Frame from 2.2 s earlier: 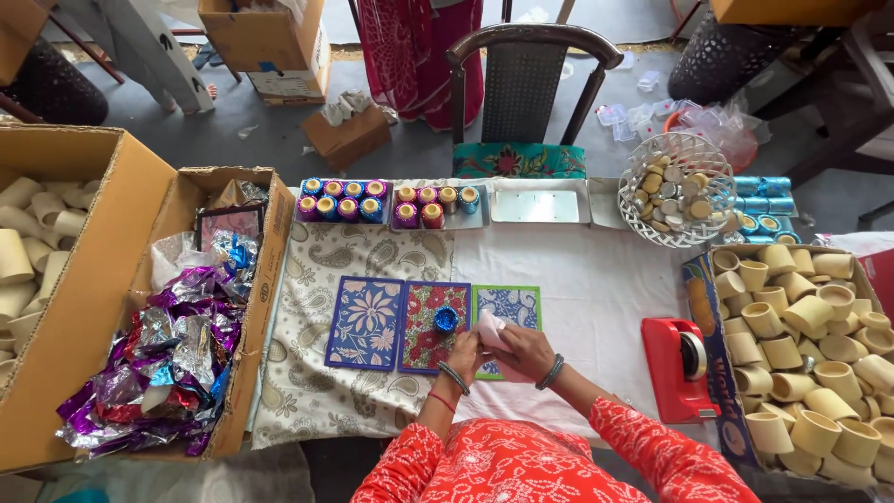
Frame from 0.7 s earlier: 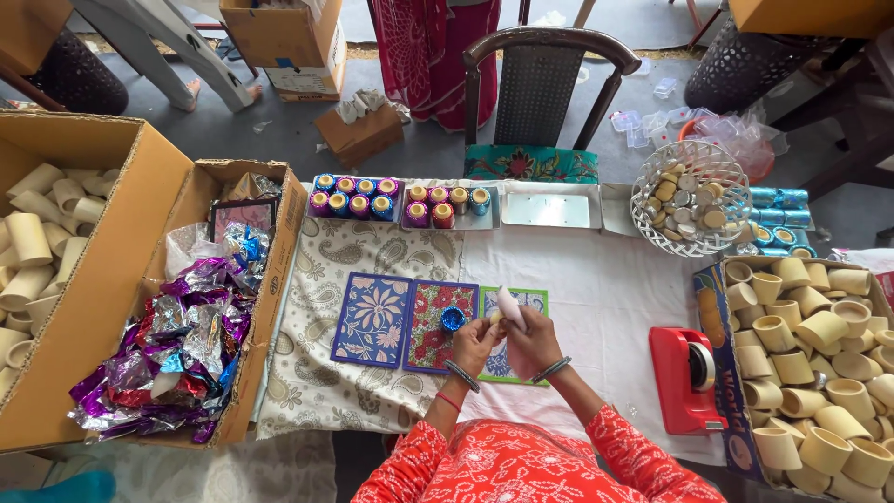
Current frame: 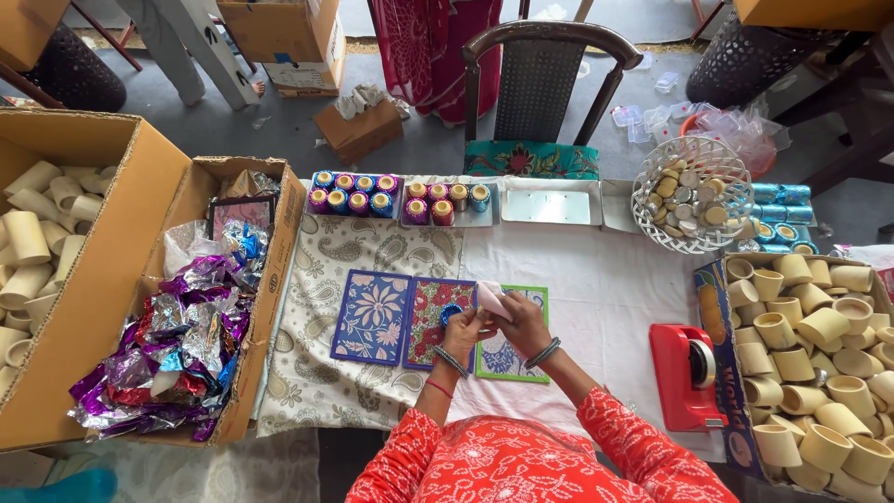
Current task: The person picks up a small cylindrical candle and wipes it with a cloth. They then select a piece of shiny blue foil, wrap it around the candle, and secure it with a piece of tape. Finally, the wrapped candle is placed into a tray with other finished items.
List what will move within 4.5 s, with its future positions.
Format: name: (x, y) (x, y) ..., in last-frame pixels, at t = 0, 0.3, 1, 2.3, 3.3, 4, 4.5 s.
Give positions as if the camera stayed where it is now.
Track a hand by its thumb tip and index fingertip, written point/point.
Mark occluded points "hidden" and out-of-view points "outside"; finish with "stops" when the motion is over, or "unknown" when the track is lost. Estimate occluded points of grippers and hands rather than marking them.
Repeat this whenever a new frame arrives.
pale pink cloth: (492, 299) (548, 294) (486, 327) (570, 302) stops
small gold tealight candle: (483, 313) (478, 311) hidden (457, 312) (456, 313) (467, 304) (456, 302)
left hand: (485, 309)/(495, 314) (471, 308)/(475, 307) (468, 315)/(467, 318) (465, 329)/(443, 297) (461, 323)/(447, 301) (478, 320)/(457, 294) (446, 302)/(435, 288)
right hand: (492, 315)/(493, 297) (544, 306)/(554, 300) (489, 342)/(488, 325) (457, 322)/(453, 304) (456, 322)/(453, 306) (467, 329)/(470, 287) (451, 323)/(456, 281)

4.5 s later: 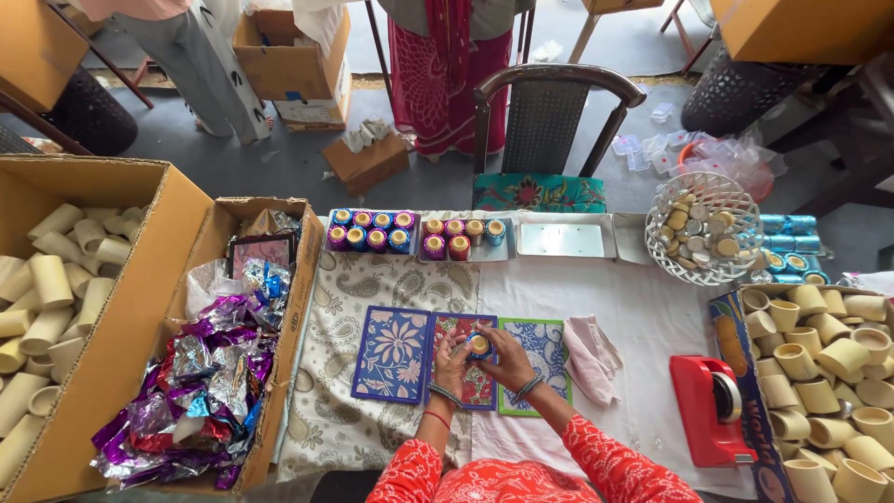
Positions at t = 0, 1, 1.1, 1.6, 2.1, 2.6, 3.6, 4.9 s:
pale pink cloth: (592, 358) (592, 358) (592, 358) (592, 358) (592, 358) (592, 358) (592, 358) (609, 338)
blue foil-wrapped cylinder: (478, 345) (498, 235) (493, 237) (488, 234) (494, 238) (491, 240) (485, 239) (497, 250)
small gold tealight candle: (478, 342) (493, 228) (487, 229) (479, 229) (489, 231) (485, 235) (480, 235) (496, 245)
left hand: (467, 343)/(455, 328) (472, 360)/(480, 360) (473, 362)/(481, 363) (473, 366)/(481, 367) (472, 370)/(480, 370) (472, 373)/(479, 374) (472, 375)/(479, 376) outside
right hand: (475, 365)/(479, 322) (501, 248)/(512, 223) (502, 249)/(503, 223) (506, 248)/(489, 230) (502, 249)/(508, 225) (493, 251)/(509, 239) (496, 253)/(502, 231) (596, 354)/(598, 347)

